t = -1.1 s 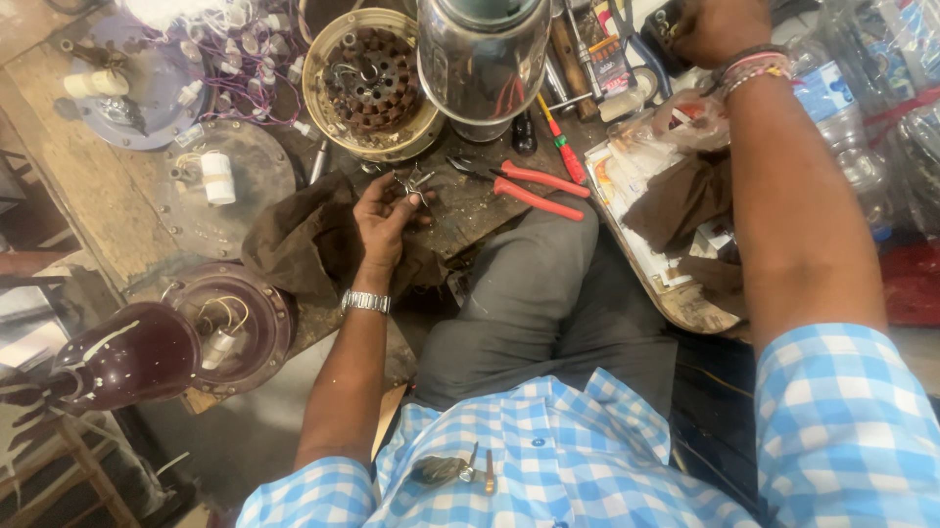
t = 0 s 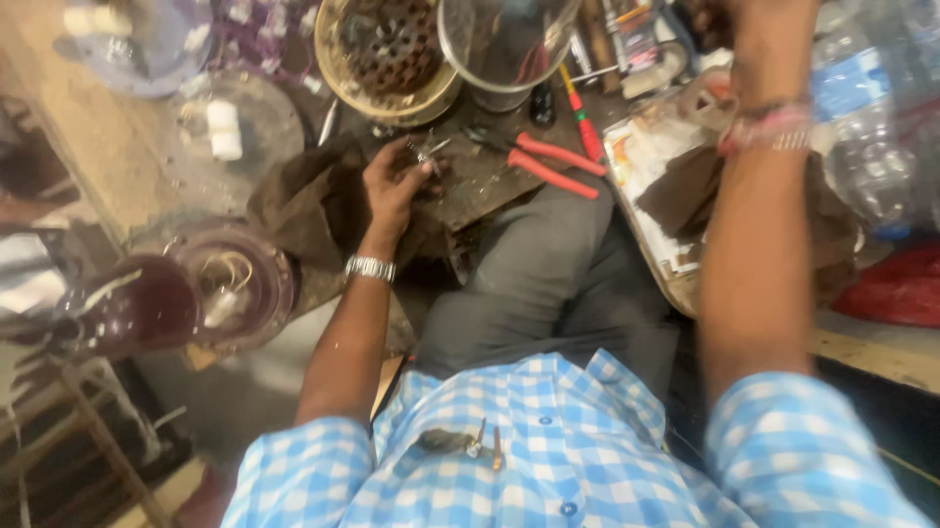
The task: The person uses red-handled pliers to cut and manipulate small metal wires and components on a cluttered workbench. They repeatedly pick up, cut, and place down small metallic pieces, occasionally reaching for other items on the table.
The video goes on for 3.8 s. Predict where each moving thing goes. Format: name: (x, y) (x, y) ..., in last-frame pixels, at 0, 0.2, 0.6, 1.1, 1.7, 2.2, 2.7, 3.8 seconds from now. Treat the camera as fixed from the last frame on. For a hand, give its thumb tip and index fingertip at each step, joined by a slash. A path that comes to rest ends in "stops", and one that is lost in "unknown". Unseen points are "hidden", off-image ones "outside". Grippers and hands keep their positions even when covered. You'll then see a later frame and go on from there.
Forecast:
small metal mixer blade with shaft: (427, 157) (429, 164) (444, 166) (459, 178) (461, 181) (461, 182) (434, 163) (488, 204)
steel mixer jar: (507, 35) (507, 35) (507, 35) (507, 35) (507, 35) (507, 35) (503, 39) (495, 188)
left hand: (427, 167)/(416, 138) (428, 174)/(418, 145) (441, 180)/(434, 148) (454, 191)/(450, 158) (461, 191)/(456, 156) (462, 197)/(454, 164) (435, 182)/(426, 150) (468, 218)/(477, 196)
right hand: (715, 13)/(713, 18) (547, 151)/(548, 147) (477, 170)/(481, 163) (469, 182)/(484, 153) (470, 181)/(485, 154) (466, 185)/(479, 159) (618, 19)/outside (507, 189)/(482, 162)

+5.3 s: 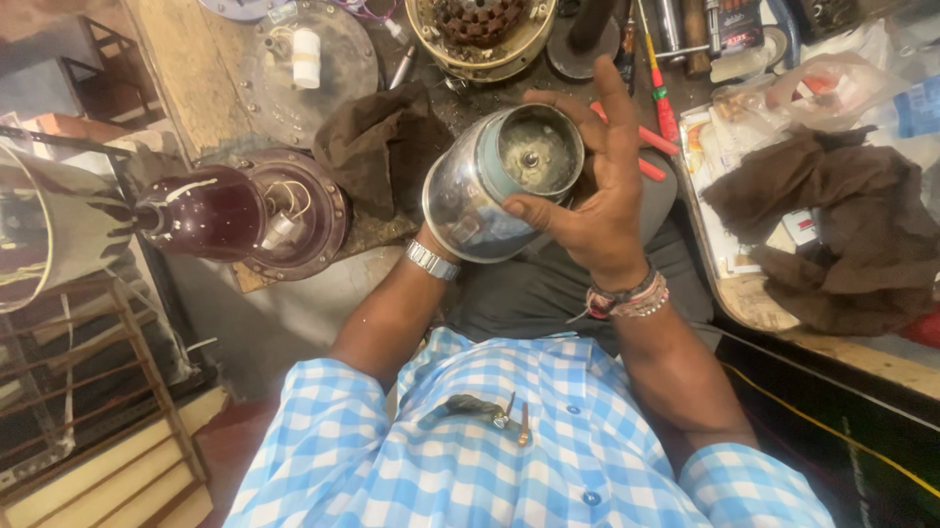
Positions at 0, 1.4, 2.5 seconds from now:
left hand: (517, 153)/(541, 121) (553, 194)/(567, 126) (559, 188)/(558, 123)
right hand: (505, 209)/(606, 71) (568, 245)/(553, 80) (524, 219)/(606, 62)

